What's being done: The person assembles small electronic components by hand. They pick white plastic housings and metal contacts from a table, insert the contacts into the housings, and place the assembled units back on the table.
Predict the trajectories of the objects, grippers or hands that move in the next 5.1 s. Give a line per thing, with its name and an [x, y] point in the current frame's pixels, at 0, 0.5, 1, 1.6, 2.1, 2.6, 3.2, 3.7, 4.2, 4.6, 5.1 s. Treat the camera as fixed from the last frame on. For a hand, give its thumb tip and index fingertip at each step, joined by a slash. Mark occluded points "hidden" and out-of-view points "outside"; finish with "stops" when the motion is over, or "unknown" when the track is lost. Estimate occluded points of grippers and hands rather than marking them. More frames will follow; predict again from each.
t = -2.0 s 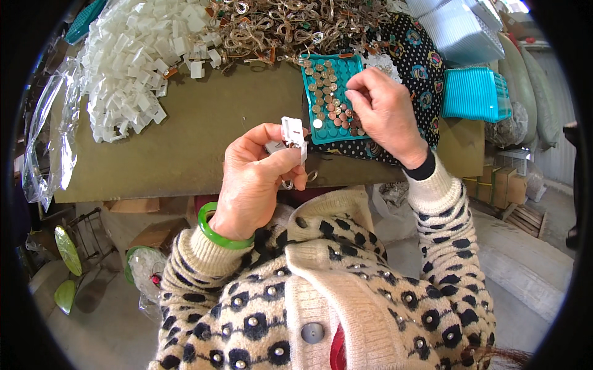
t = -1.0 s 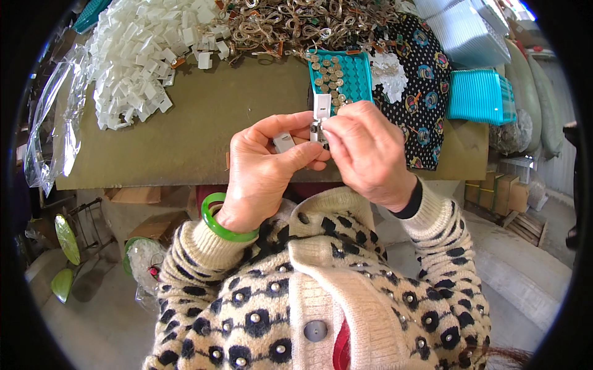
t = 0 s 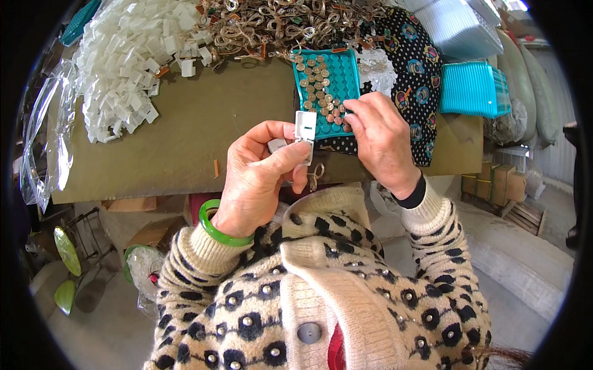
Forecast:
white hinged plastic housing with wire: [305, 132] [311, 119] [308, 124] [313, 135] [308, 133] [301, 144] [297, 159] [295, 147] [301, 144] [306, 151] [308, 153]
button cell battery: [344, 111] [335, 108] [311, 133] [309, 146] [308, 140] hidden hidden hidden hidden hidden hidden
small white plastic tab: hidden hidden hidden hidden hidden hidden hidden [385, 94] [374, 104] [367, 119] [319, 145]
left hand: [304, 144]/[299, 137] [292, 136]/[301, 116] [290, 142]/[297, 122] [302, 156]/[303, 136] [292, 144]/[298, 131] [291, 148]/[290, 134] [286, 152]/[290, 145] [279, 147]/[285, 131] [283, 142]/[293, 124] [290, 150]/[300, 129] [291, 151]/[304, 134]
right hand: [351, 116]/[350, 107] [342, 110]/[347, 105] [320, 134]/[323, 127] [320, 142]/[316, 125] [322, 116]/[314, 100] [316, 138]/[304, 131] [288, 162]/[292, 138] [399, 106]/[389, 100] [380, 112]/[378, 103] [371, 119]/[373, 118] [327, 147]/[330, 144]

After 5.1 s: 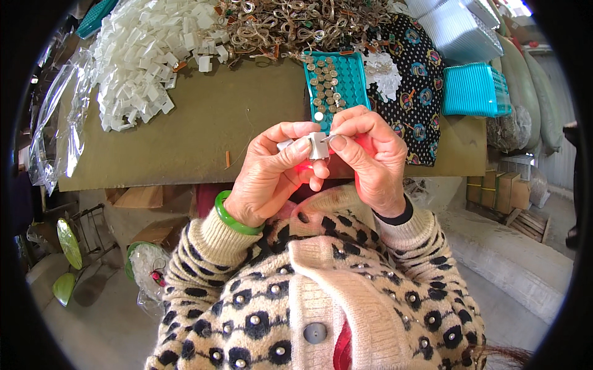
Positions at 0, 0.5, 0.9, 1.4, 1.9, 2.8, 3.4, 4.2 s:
white hinged plastic housing with wire: [317, 145] [320, 150] [320, 148] [308, 139] [304, 139] [294, 152] [283, 113] [217, 71]
small green circuit board with coiled wire: hidden hidden hidden [375, 67] [392, 43] [380, 26] [320, 76] [322, 67]
left hand: [301, 142]/[313, 127] [305, 145]/[315, 133] [307, 143]/[317, 133] [300, 130]/[307, 124] [299, 129]/[307, 125] [304, 136]/[311, 125] [284, 82]/[295, 73] [258, 50]/[225, 22]
right hand: [335, 140]/[338, 136] [337, 145]/[339, 142] [333, 144]/[337, 140] [381, 76]/[379, 63] [401, 40]/[401, 41] [396, 26]/[393, 28] [350, 55]/[341, 56] [349, 51]/[343, 50]

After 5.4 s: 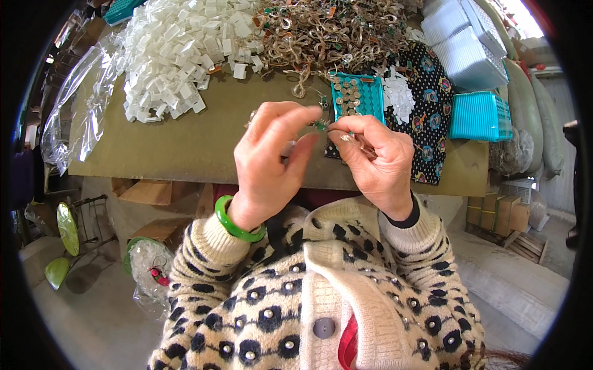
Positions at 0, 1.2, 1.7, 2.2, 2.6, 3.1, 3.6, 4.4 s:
white hinged plastic housing with wire: [288, 148] [291, 186] [256, 141] [231, 109] [284, 147] [288, 138] stops
small green circuit board with coiled wire: [332, 129] [310, 156] [307, 151] [317, 125] [315, 115] [322, 127] stops
white hinged plastic housing: hidden hidden hidden [253, 76] [300, 110] [309, 118] stops
left hand: [307, 133]/[315, 109] [297, 155]/[302, 154] [248, 76]/[237, 67] [241, 84]/[248, 74] [287, 127]/[297, 106] [307, 143]/[303, 118] [307, 146]/[300, 125] [307, 147]/[300, 129]
right hand: [332, 141]/[338, 131] [325, 159]/[321, 154] [316, 155]/[316, 148] [327, 128]/[325, 125] [325, 119]/[325, 116] [331, 132]/[332, 130] [331, 129]/[329, 128] [332, 130]/[327, 128]

